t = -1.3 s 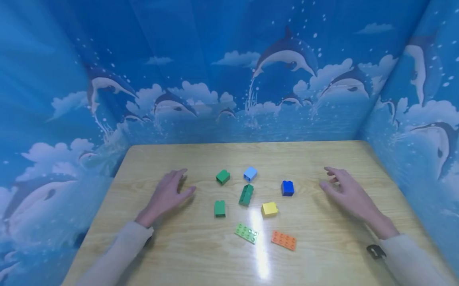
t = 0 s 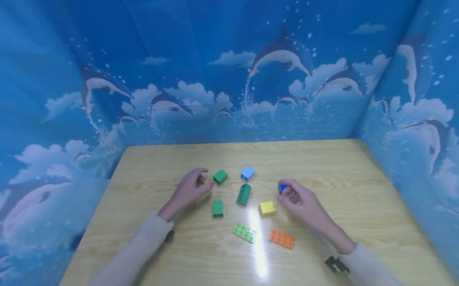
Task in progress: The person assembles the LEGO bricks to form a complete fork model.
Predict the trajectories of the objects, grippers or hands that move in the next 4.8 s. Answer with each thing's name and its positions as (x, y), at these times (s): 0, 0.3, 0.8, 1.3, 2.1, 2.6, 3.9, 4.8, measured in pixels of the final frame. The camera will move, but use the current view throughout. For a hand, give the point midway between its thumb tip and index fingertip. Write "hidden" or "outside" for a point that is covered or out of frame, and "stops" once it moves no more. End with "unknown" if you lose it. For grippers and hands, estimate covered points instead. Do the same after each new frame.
green square brick: (220, 176) (220, 176) (220, 176) (220, 176) (215, 176) (209, 180) (200, 195) (200, 191)
green square brick: (217, 208) (217, 208) (217, 208) (217, 208) (217, 209) (216, 210) (201, 186) (199, 182)
left hand: (210, 177) (216, 176) (221, 173) (222, 175) (216, 178) (209, 181) (199, 186) (198, 188)
right hand: (277, 191) (260, 194) (233, 202) (215, 204) (211, 211) (212, 211) (203, 191) (198, 181)

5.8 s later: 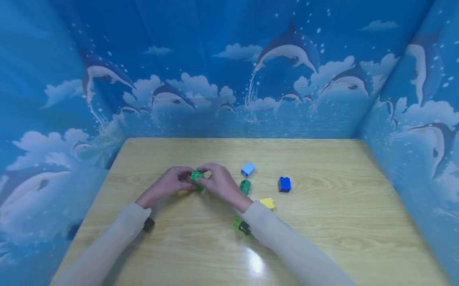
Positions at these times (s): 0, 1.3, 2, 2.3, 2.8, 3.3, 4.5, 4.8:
orange flat plate: (285, 236) (285, 236) (285, 236) (285, 236) (285, 236) (283, 237) (277, 230) (273, 229)
left hand: (197, 182) (186, 194) (202, 217) (213, 222) (229, 222) (236, 225) stops
right hand: (195, 176) (207, 176) (244, 187) (265, 201) (282, 223) (285, 237) (281, 233) (277, 231)

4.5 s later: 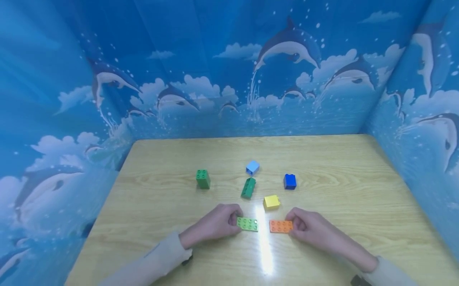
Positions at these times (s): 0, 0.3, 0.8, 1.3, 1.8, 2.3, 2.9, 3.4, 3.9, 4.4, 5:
orange flat plate: (281, 226) (278, 226) (274, 226) stops
dark blue square brick: (290, 182) (290, 182) (290, 182) (290, 182) (290, 182) (290, 182) (290, 182) (291, 182) (293, 186) (293, 194) (284, 212)
right hand: (287, 229) (283, 228) (278, 228) (277, 228) (280, 219) (294, 180) (289, 177) (290, 180) (294, 184) (293, 192) (286, 212)

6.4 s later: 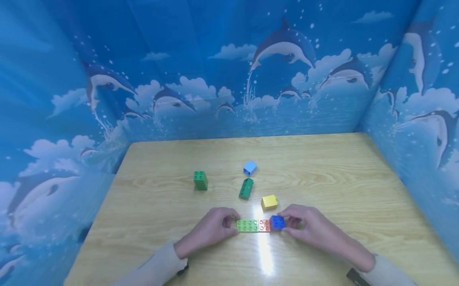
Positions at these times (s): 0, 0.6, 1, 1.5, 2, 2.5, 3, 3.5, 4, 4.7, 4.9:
yellow square brick: (269, 203) (269, 203) (269, 203) (269, 203) (269, 203) (269, 202) (270, 201) (273, 195) (270, 199) (262, 216) (262, 219)
right hand: (281, 226) (281, 225) (279, 225) (280, 215) (278, 200) (273, 202) (273, 203) (277, 197) (272, 200) (262, 217) (261, 220)

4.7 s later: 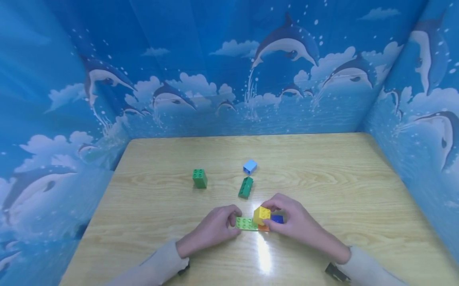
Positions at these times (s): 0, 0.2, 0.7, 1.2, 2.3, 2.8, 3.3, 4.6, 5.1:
left hand: (240, 225) (241, 225) (240, 226) (240, 225) (239, 216) (245, 176) (250, 165) (247, 161) (244, 160)

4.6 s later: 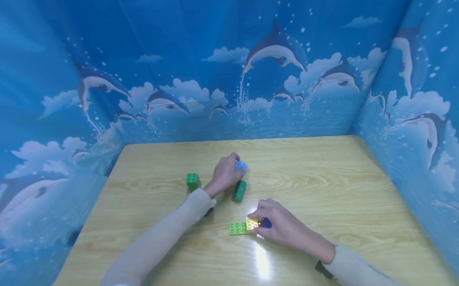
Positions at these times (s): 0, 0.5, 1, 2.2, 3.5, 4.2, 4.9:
light blue square brick: (241, 168) (238, 168) (233, 167) (229, 204) (234, 225) stops
left hand: (241, 165) (237, 164) (231, 164) (229, 206) (237, 225) (238, 227) (233, 203)

